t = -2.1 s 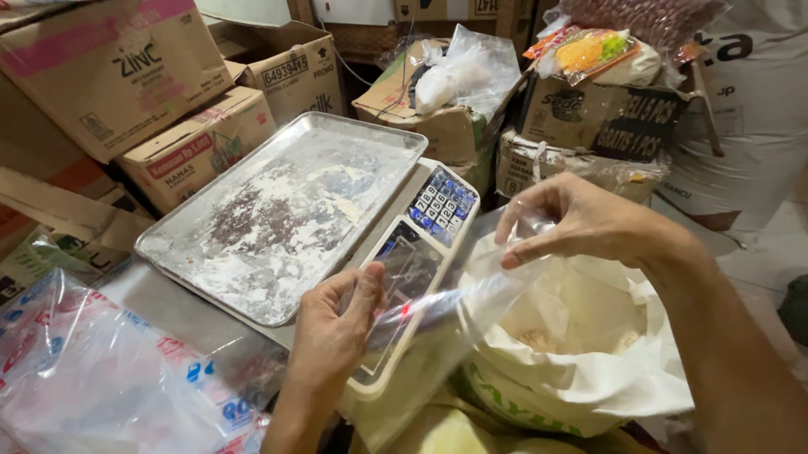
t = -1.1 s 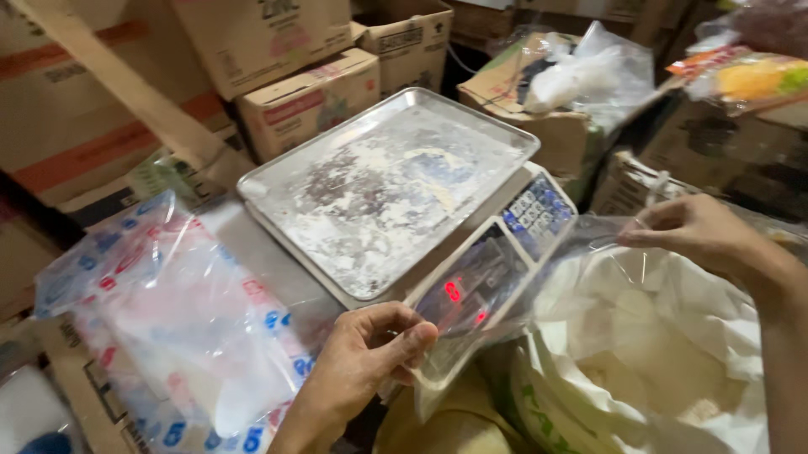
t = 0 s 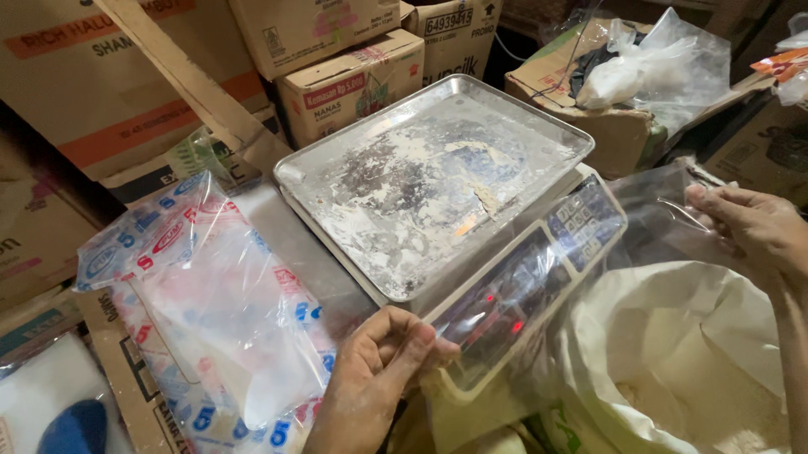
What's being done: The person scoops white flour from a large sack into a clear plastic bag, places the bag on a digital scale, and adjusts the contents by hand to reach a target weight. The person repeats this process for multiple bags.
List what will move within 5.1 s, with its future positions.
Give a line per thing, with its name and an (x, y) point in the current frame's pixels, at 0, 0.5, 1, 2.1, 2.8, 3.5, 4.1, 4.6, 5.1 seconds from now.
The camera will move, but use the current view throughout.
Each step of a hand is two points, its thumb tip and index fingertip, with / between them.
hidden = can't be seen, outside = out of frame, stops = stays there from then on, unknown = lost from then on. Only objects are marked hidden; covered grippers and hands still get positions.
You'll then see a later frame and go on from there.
clear plastic bag: (555, 290) (561, 323) (596, 329) (675, 376) (655, 409) (664, 406) (673, 384) (694, 382) (726, 384)
left hand: (422, 325)/(429, 337) (437, 354)/(450, 372) (474, 361)/(466, 382) (631, 410)/(607, 404) (665, 410)/(656, 415) (669, 401)/(659, 401) (684, 393)/(674, 393) (688, 371)/(678, 378) (725, 364)/(710, 374)
right hand: (697, 192)/(692, 206) (695, 247)/(675, 246) (725, 254)/(716, 262) (723, 322)/(727, 321) (650, 379)/(656, 389) (669, 376)/(661, 372) (680, 359)/(690, 363) (702, 361)/(712, 363) (740, 365)/(753, 362)

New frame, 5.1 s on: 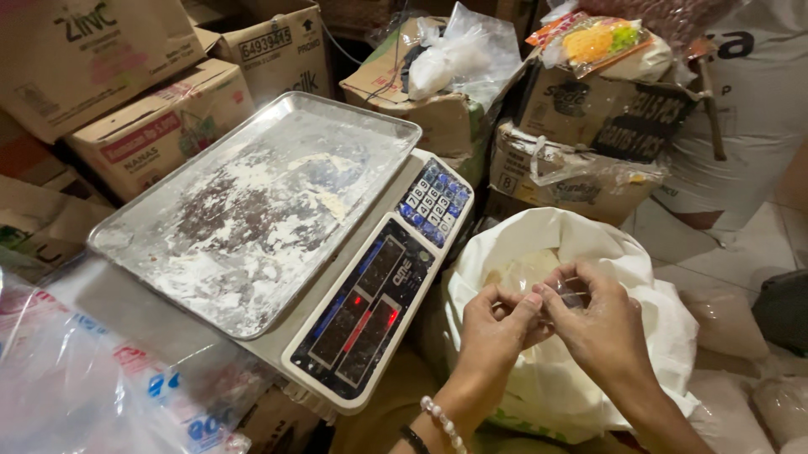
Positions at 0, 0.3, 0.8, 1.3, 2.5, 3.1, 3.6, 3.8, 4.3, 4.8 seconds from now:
clear plastic bag: (540, 309) (539, 303) (545, 298) (542, 292) (574, 304) (572, 287) (580, 284) (575, 286) (576, 271) (576, 253)
left hand: (533, 293)/(528, 305) (541, 282)/(534, 293) (543, 255)/(542, 262) (520, 246)/(519, 248) (523, 234)/(541, 250) (513, 232)/(527, 238) (538, 214)/(562, 212) (548, 219)/(576, 213) (537, 261)/(525, 226) (533, 253)/(526, 204)
right hand: (545, 290)/(555, 284) (555, 281)/(563, 276) (559, 265)/(579, 275) (565, 278)/(568, 273) (626, 264)/(627, 268) (661, 246)/(677, 248) (680, 226)/(657, 225) (607, 272)/(602, 269) (598, 294)/(622, 228) (581, 295)/(618, 217)

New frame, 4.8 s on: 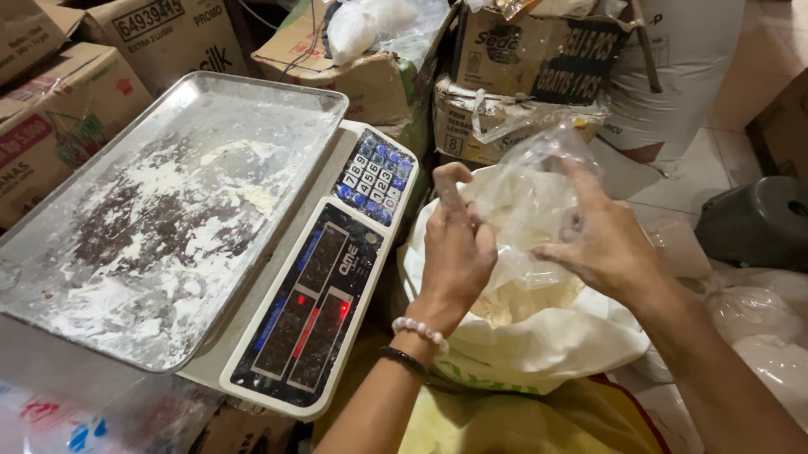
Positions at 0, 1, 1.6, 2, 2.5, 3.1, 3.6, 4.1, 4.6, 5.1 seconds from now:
clear plastic bag: (530, 208) (313, 58) (124, 141) (126, 169) (173, 188) stops
white flour sack: (524, 284) (524, 284) (524, 284) (524, 284) (535, 265) (534, 270) (535, 275) (533, 274) (521, 284) (520, 286)
left hand: (481, 219)/(468, 167) (251, 125)/(196, 65) (150, 225)/(120, 205) (204, 209)/(182, 188) (484, 237)/(463, 193) (450, 231)/(444, 216) (435, 203)/(438, 215) (469, 263)/(449, 208) (463, 287)/(428, 292) (439, 292)/(452, 294)
right hand: (535, 255)/(566, 168) (529, 227)/(553, 156) (489, 269)/(489, 215) (484, 280)/(476, 234) (481, 246)/(469, 206) (494, 208)/(465, 181) (486, 208)/(463, 187) (482, 197)/(476, 194) (479, 201)/(475, 215) (482, 197)/(477, 210)

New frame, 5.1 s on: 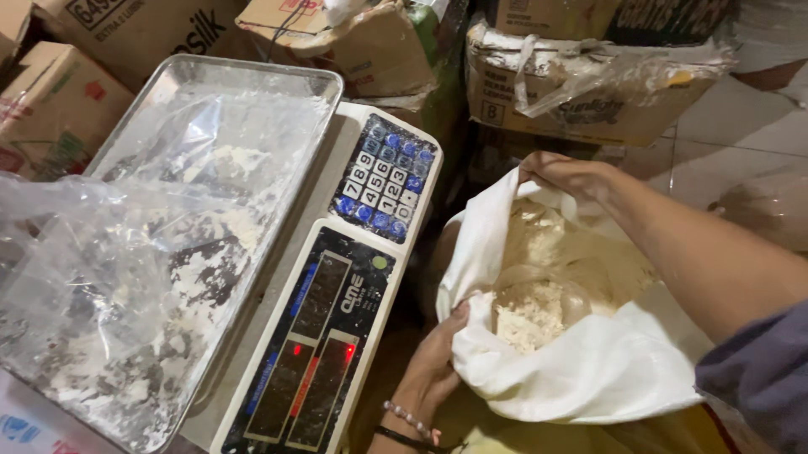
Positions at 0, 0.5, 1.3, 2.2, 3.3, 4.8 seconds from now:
left hand: (465, 306)/(482, 301) (438, 295)/(466, 290) (486, 362)/(493, 346) (475, 360)/(487, 345) (556, 175)/(539, 171) (546, 171)/(503, 153)
right hand: (525, 171)/(518, 187) (535, 249)/(559, 195) (624, 411)/(594, 367) (602, 353)/(629, 304) (689, 217)/(663, 222) (616, 190)/(621, 201)

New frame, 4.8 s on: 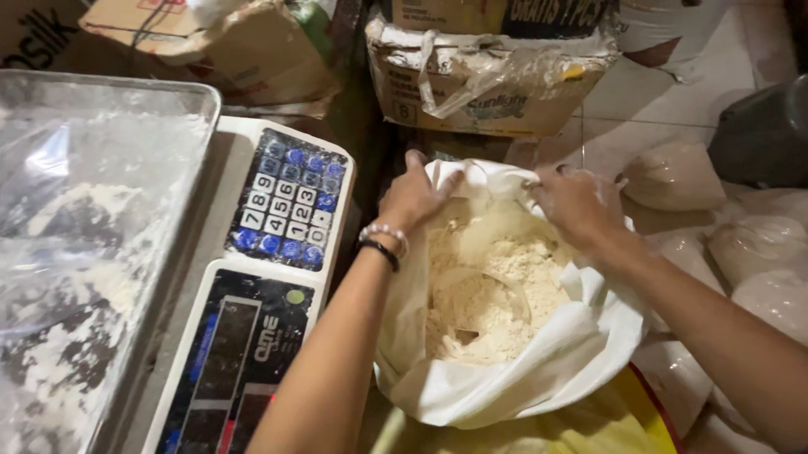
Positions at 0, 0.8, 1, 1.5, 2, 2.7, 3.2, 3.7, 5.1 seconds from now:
clear plastic bag: (32, 284) (32, 284) (32, 284) (32, 284) (32, 284) (32, 284) (32, 284) outside (489, 85)
white flour sack: (505, 293) (508, 290) (504, 291) (509, 289) (510, 286) (515, 294) (523, 308) (518, 319) (518, 319)
left hand: (461, 174)/(418, 158) (428, 232)/(447, 200) (437, 248)/(441, 236) (422, 280)/(414, 218) (419, 272)/(406, 221) (418, 319)/(396, 268) (410, 331)/(401, 284) outside (388, 190)/(452, 21)
right hand: (531, 187)/(538, 195) (538, 169)/(552, 175) (511, 256)/(503, 219) outside/(545, 372) (550, 419)/(532, 378) (516, 348)/(520, 262) (496, 329)/(497, 273) (467, 337)/(459, 292) (525, 336)/(522, 228)

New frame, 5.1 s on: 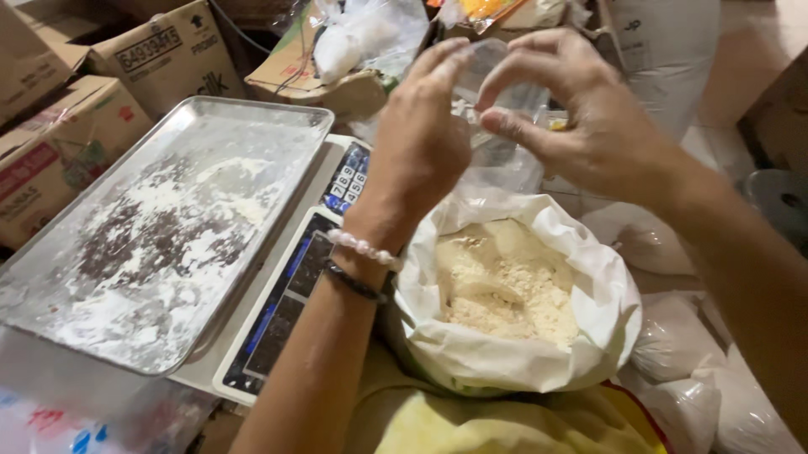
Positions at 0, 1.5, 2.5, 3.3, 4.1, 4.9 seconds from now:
clear plastic bag: (492, 132) (453, 248) (462, 264) (441, 224) (458, 279) (481, 302)
clear plastic scoop cup: (486, 309) (525, 316) (509, 298) (517, 254) (498, 274) (508, 297)
left hand: (446, 113)/(472, 57) (393, 289)/(380, 234) (410, 277)/(404, 225) (376, 240)/(375, 191) (398, 280)/(408, 228) (415, 294)/(437, 251)
right hand: (490, 129)/(491, 109) (510, 323)/(523, 286) (509, 295)/(514, 281) (497, 281)/(537, 228) (496, 263)/(486, 234) (485, 285)/(494, 275)

